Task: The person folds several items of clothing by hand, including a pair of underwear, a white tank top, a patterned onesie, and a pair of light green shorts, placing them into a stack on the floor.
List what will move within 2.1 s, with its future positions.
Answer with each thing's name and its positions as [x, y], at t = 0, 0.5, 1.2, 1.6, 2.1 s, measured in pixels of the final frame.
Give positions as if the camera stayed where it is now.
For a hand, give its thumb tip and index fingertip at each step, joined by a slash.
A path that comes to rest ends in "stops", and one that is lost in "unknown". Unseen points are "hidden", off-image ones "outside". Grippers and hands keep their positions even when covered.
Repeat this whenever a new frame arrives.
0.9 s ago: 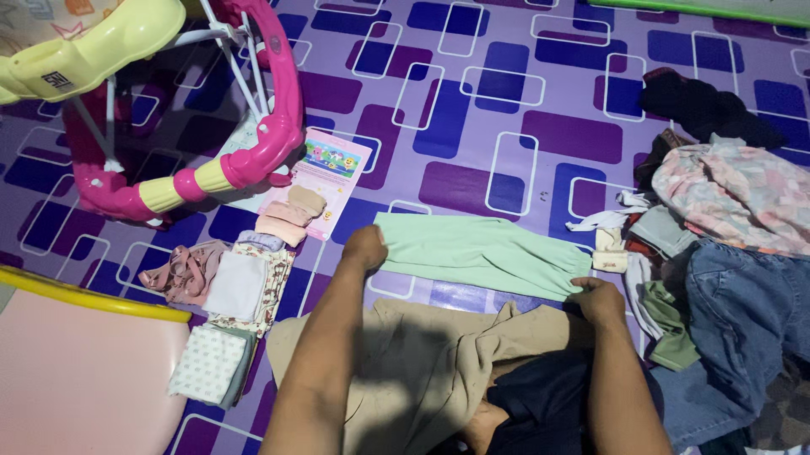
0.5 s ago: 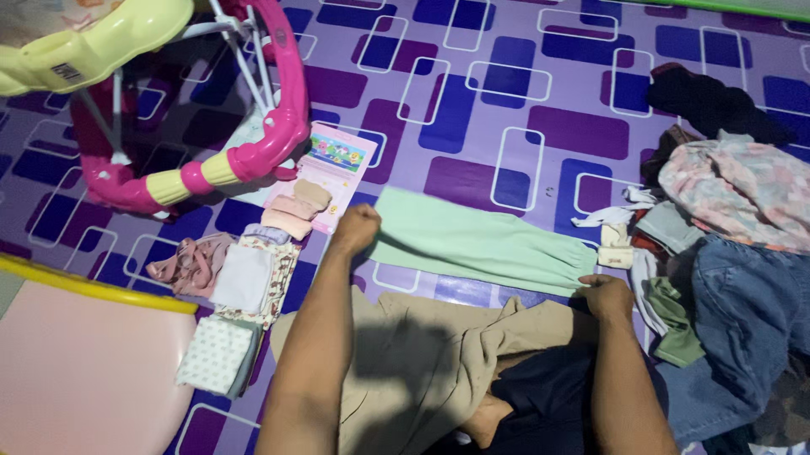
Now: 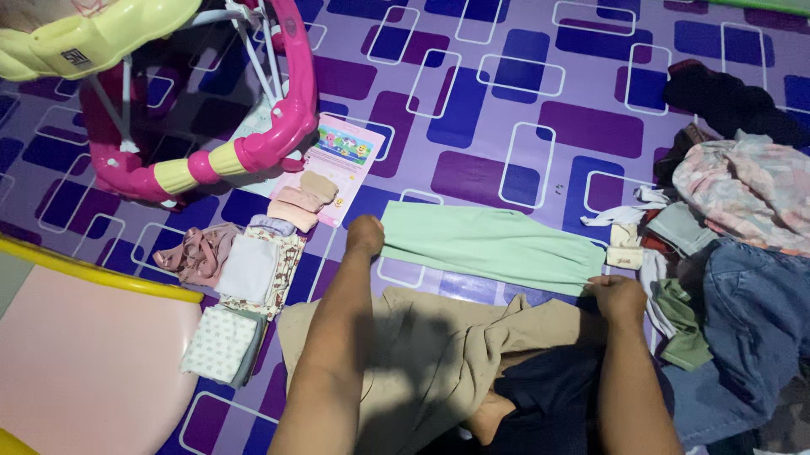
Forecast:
light green pants: [491, 246] [490, 245] [482, 240] [475, 212] [511, 203]
left hand: [376, 222]/[377, 227] [377, 210]/[381, 203] [393, 197]/[395, 196] [392, 154]/[397, 150] [399, 181]/[397, 167]
right hand: [586, 291]/[591, 286] [596, 263]/[599, 264] [512, 219]/[508, 210] [535, 238]/[541, 225] [600, 225]/[612, 218]

